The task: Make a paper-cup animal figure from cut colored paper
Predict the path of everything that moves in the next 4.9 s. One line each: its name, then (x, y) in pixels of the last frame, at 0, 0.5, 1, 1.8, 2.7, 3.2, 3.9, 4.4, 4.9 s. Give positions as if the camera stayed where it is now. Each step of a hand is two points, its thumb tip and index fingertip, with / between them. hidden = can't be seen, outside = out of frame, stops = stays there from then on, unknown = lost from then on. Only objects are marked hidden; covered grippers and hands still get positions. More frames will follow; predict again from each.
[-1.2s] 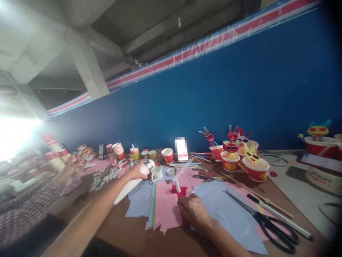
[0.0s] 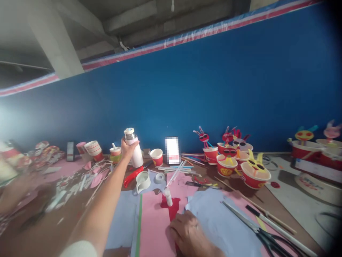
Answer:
red paper cup: (157, 156) (157, 156) (157, 156) (157, 156) (157, 156) (140, 154) (125, 162) (117, 169) (119, 170)
red paper cup: (158, 161) (158, 161) (158, 161) (158, 161) (159, 161) (146, 159) (154, 165) (155, 155) (155, 158)
left hand: (138, 141)/(130, 136) (142, 142)/(134, 138) (139, 136)/(133, 130) (146, 176)/(149, 176) (159, 157)/(159, 153) (139, 161)/(140, 163) (120, 172)/(122, 173) (120, 177)/(119, 177) (119, 178)/(119, 176)
right hand: (175, 230)/(175, 237) (175, 227)/(174, 233) (171, 225)/(173, 232) (173, 226)/(172, 232) (174, 225)/(173, 231) (179, 213)/(175, 213) (153, 174)/(156, 152) (154, 154)/(156, 150) (154, 157)/(156, 153)

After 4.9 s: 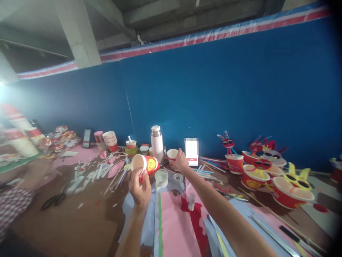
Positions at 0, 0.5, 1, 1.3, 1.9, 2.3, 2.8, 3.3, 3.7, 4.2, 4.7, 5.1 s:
red paper cup: (145, 165) (158, 170) (254, 237) (260, 240) (250, 256) outside (239, 235) (209, 224) (205, 216) (222, 218) (234, 231) (229, 229)
large black-handled scissors: (281, 243) (281, 243) (281, 243) (281, 243) (281, 243) (281, 243) (281, 243) (281, 243) outside outside outside outside
left hand: (145, 173)/(145, 171) (156, 187)/(157, 183) outside outside/(240, 215) outside/(248, 229) (252, 240)/(254, 226) (219, 208)/(234, 219) (210, 201)/(225, 203) (197, 196)/(205, 194) (207, 199)/(213, 197) (220, 208)/(225, 211) (212, 203)/(219, 209)
right hand: (173, 156)/(175, 152) (215, 198)/(210, 188) outside/(253, 221) outside/(258, 224) outside/(247, 234) outside/(275, 237) (274, 245)/(264, 228) outside outside outside outside outside

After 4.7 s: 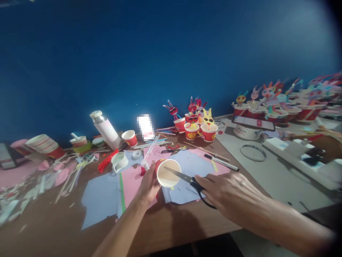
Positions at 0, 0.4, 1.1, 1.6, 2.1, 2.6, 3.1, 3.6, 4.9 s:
large black-handled scissors: (192, 181) (184, 179) (185, 181) (183, 185) (180, 190) (181, 188) (182, 188) (181, 187) (175, 186)
left hand: (157, 163)/(162, 163) (157, 162)/(163, 164) (157, 165)/(162, 171) (154, 164)/(155, 172) (155, 165)/(157, 170) (156, 166)/(158, 169) (156, 166)/(158, 171) (157, 165)/(159, 169) (150, 165)/(154, 169)
right hand: (209, 190)/(202, 188) (205, 187)/(198, 191) (194, 185)/(192, 187) (191, 189)/(181, 185) (186, 192)/(185, 197) (192, 192)/(182, 183) (186, 193)/(180, 189) (185, 191)/(179, 190) (180, 189)/(176, 188)

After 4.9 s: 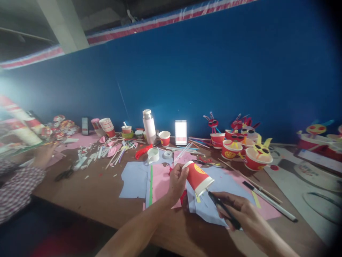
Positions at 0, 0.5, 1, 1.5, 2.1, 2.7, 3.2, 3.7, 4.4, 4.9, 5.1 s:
large black-handled scissors: (213, 197) (213, 198) (216, 198) (212, 199) (218, 202) (219, 206) (222, 200) (218, 197) (216, 200) (222, 196) (219, 199)
left hand: (187, 167)/(188, 172) (188, 168)/(189, 173) (189, 168)/(190, 173) (190, 168)/(191, 170) (194, 172)/(192, 174) (186, 164)/(190, 167) (187, 165)/(193, 167) (189, 165)/(192, 166) (193, 169)/(193, 176) (192, 168)/(188, 178) (192, 168)/(188, 178)
right hand: (214, 202)/(208, 200) (218, 206)/(210, 194) (217, 201)/(210, 195) (221, 208)/(211, 194) (219, 206)/(212, 201) (220, 210)/(212, 199) (234, 212)/(220, 197) (228, 204)/(222, 202) (228, 213)/(218, 202) (226, 199)/(218, 198) (220, 202)/(212, 199)

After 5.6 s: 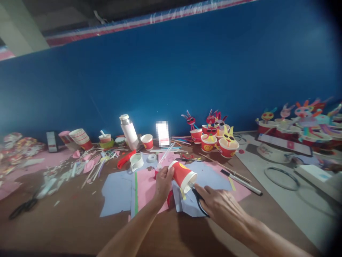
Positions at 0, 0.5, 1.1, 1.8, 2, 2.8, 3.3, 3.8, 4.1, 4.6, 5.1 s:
red paper cup: (183, 177) (183, 178) (186, 179) (186, 177) (186, 175) (188, 183) (192, 185) (192, 185) (187, 178) stops
large black-handled scissors: (196, 193) (198, 191) (200, 194) (201, 193) (211, 201) (217, 205) (222, 202) (219, 202) (218, 196) (217, 195) (215, 195)
left hand: (173, 168)/(171, 177) (174, 169)/(171, 178) (177, 169)/(176, 177) (177, 168)/(176, 163) (174, 167)/(176, 162) (177, 172)/(183, 171) (181, 182)/(188, 174) (183, 186)/(190, 176) (180, 180)/(185, 168) (183, 182)/(184, 167) (183, 181)/(184, 169)
right hand: (207, 198)/(196, 191) (198, 194)/(193, 189) (207, 198)/(197, 190) (200, 197)/(198, 196) (215, 205)/(209, 206) (220, 210)/(211, 201) (233, 211)/(217, 197) (237, 212)/(217, 199) (225, 204)/(212, 192) (224, 200)/(212, 194) (218, 199)/(207, 190)

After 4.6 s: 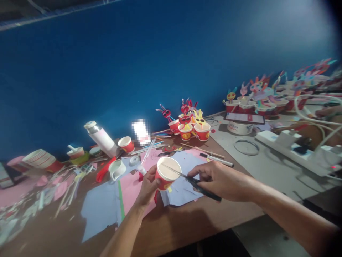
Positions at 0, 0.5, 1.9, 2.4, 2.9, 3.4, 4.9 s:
large black-handled scissors: (192, 182) (191, 183) (190, 181) (189, 182) (186, 181) (185, 182) (184, 177)
left hand: (160, 180)/(163, 163) (161, 179)/(163, 165) (167, 178)/(165, 165) (167, 177)/(165, 163) (166, 177)/(163, 163) (164, 176)/(163, 163) (162, 177)/(161, 163)
right hand: (198, 185)/(188, 183) (194, 185)/(184, 180) (189, 185)/(185, 180) (195, 187)/(185, 179) (196, 186)/(183, 179) (186, 185)/(180, 179) (182, 181)/(180, 179)

